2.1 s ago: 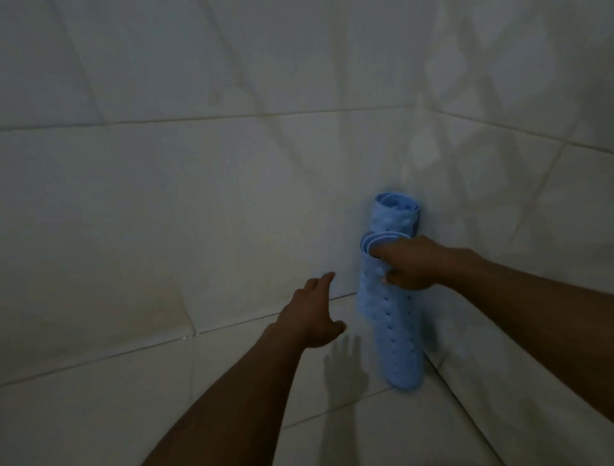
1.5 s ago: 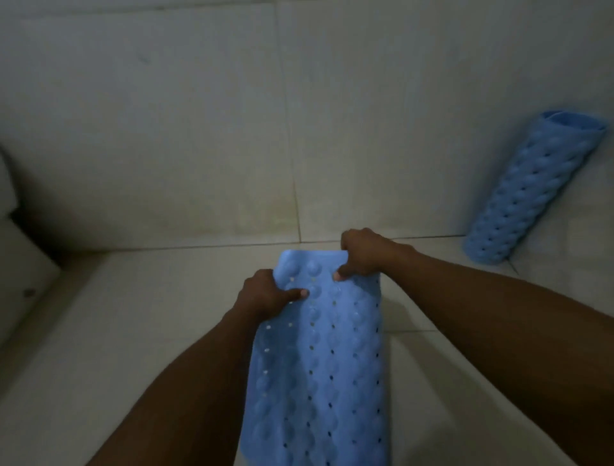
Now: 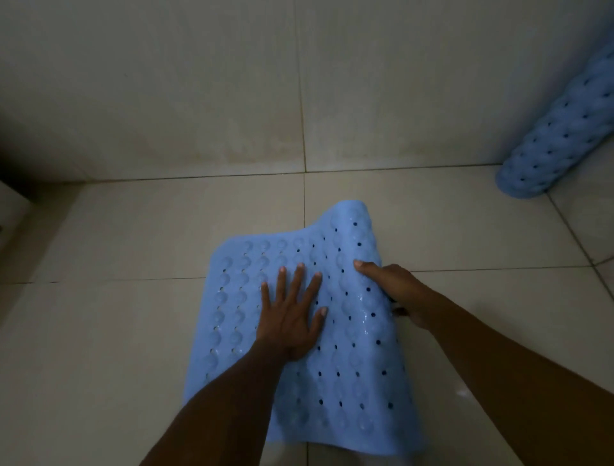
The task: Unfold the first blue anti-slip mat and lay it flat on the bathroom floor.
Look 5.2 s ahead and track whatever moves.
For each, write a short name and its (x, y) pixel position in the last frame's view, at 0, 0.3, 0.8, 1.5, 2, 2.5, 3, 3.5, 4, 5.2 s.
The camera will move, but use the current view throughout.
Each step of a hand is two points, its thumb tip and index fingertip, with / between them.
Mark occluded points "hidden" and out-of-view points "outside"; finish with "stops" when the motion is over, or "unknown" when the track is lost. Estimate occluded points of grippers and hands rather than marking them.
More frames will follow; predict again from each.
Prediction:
blue anti-slip mat: (307, 336) (320, 336) (329, 334) (342, 324) (352, 323) (363, 321) (363, 322) (364, 323) (359, 321) (359, 321)
left hand: (322, 305)/(311, 268) (328, 309)/(316, 276) (318, 308)/(306, 276) (315, 299)/(306, 268) (321, 307)/(301, 276) (323, 309)/(301, 279) (322, 311)/(300, 281) (321, 314)/(298, 285) (321, 312)/(298, 283) (387, 265)/(371, 234)
right hand: (351, 262)/(359, 282) (365, 271)/(389, 274) (394, 272)/(410, 275) (418, 272)/(473, 250) (439, 295)/(493, 276) (424, 294)/(458, 266) (421, 311)/(451, 285) (420, 313)/(450, 284) (422, 318)/(451, 289) (437, 270)/(451, 249)

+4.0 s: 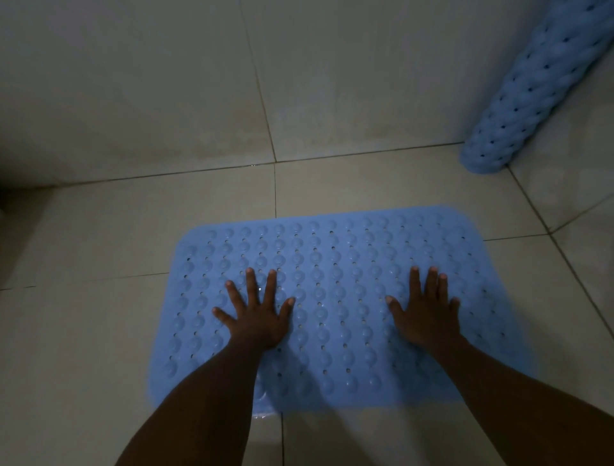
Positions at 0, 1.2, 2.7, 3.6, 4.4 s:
left hand: (293, 297)/(271, 270) (354, 247)/(339, 219) (353, 253)/(335, 223) (243, 265)/(226, 240) (240, 269)/(223, 246)
right hand: (390, 295)/(417, 266) (404, 249)/(417, 228) (377, 233)/(390, 211) (263, 256)/(274, 229) (262, 258)/(276, 233)

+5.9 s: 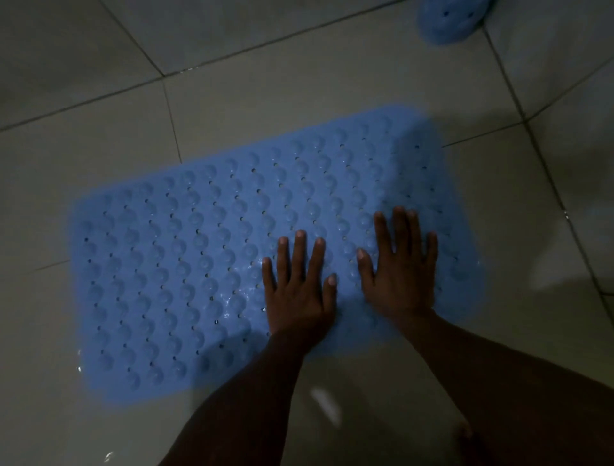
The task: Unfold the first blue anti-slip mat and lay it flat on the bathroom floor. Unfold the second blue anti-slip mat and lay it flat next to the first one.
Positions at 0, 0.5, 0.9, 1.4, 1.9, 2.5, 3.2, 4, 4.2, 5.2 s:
blue anti-slip mat: (453, 17) (453, 17) (453, 17) (453, 17) (453, 17) (453, 17) (453, 17) outside outside (399, 48)
left hand: (329, 275)/(314, 239) (331, 275)/(317, 240) (334, 277)/(318, 238) (180, 325)/(153, 289) (149, 298)/(122, 269) (153, 298)/(127, 270) (154, 293)/(126, 266) outside outside outside
right hand: (366, 251)/(387, 215) (366, 249)/(389, 212) (358, 253)/(383, 217) (221, 296)/(243, 257) (172, 284)/(185, 248) (178, 285)/(187, 247) (175, 290)/(190, 253) unknown

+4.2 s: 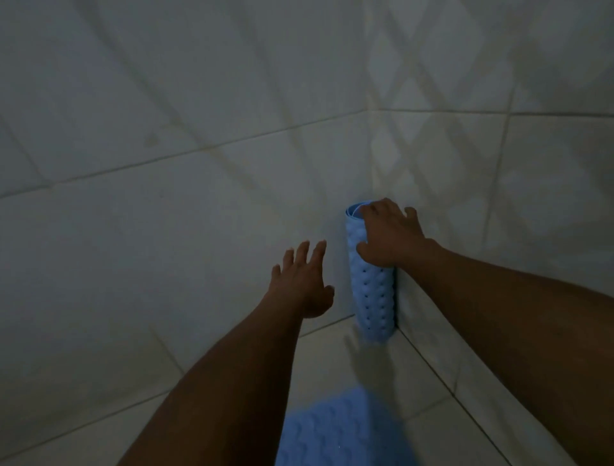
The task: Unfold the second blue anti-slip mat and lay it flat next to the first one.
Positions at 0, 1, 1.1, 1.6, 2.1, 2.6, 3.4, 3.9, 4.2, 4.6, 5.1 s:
blue anti-slip mat: (372, 274) (347, 352) (325, 380) (270, 418) (278, 411) (315, 429) outside outside outside outside outside
left hand: (333, 285)/(320, 236) (299, 305)/(285, 260) (269, 326)/(248, 292) (142, 412)/(127, 398) (114, 462)/(116, 438) outside outside outside outside outside outside
right hand: (361, 243)/(361, 209) (316, 278)/(304, 254) (289, 303)/(278, 275) (175, 357)/(182, 335) (176, 390)/(185, 357) outside outside outside outside outside outside

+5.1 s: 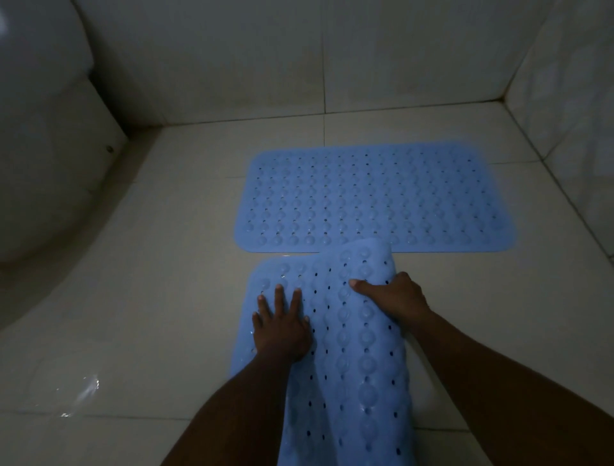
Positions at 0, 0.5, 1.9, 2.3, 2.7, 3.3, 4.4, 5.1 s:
blue anti-slip mat: (336, 360) (341, 355) (356, 355) (369, 356) (370, 354) (374, 351) (389, 353) (388, 354)
left hand: (306, 314)/(294, 286) (306, 313)/(294, 285) (355, 331)/(333, 290) (348, 329)/(330, 289) (348, 327)/(329, 288) (348, 324)/(329, 288) (345, 324)/(327, 289) (329, 323)/(313, 289)
right hand: (345, 282)/(384, 281) (364, 274)/(395, 277) (405, 272)/(409, 282) (431, 266)/(434, 277) (437, 273)/(458, 273) (459, 278)/(496, 277) (445, 303)/(480, 285) (418, 311)/(462, 285)

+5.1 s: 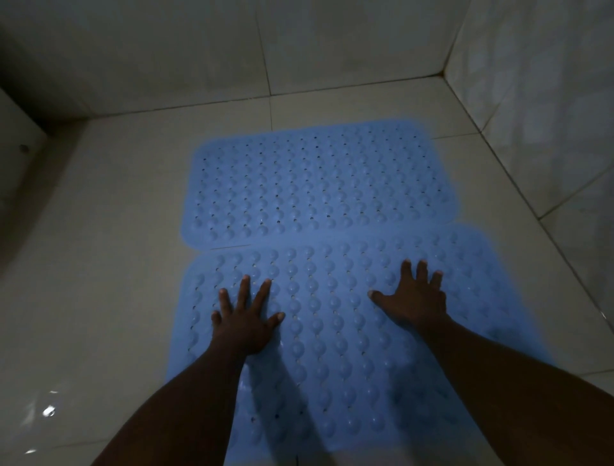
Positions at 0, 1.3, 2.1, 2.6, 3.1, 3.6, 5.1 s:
left hand: (284, 312)/(267, 281) (277, 313)/(260, 280) (297, 301)/(279, 272) (383, 247)/(368, 220) (387, 252)/(372, 226) (389, 250)/(373, 224) (259, 284)/(245, 256)
right hand: (369, 290)/(410, 259) (366, 294)/(405, 261) (379, 283)/(405, 262) (413, 239)/(432, 224) (407, 239)/(430, 221) (406, 241)/(429, 224) (276, 270)/(288, 243)

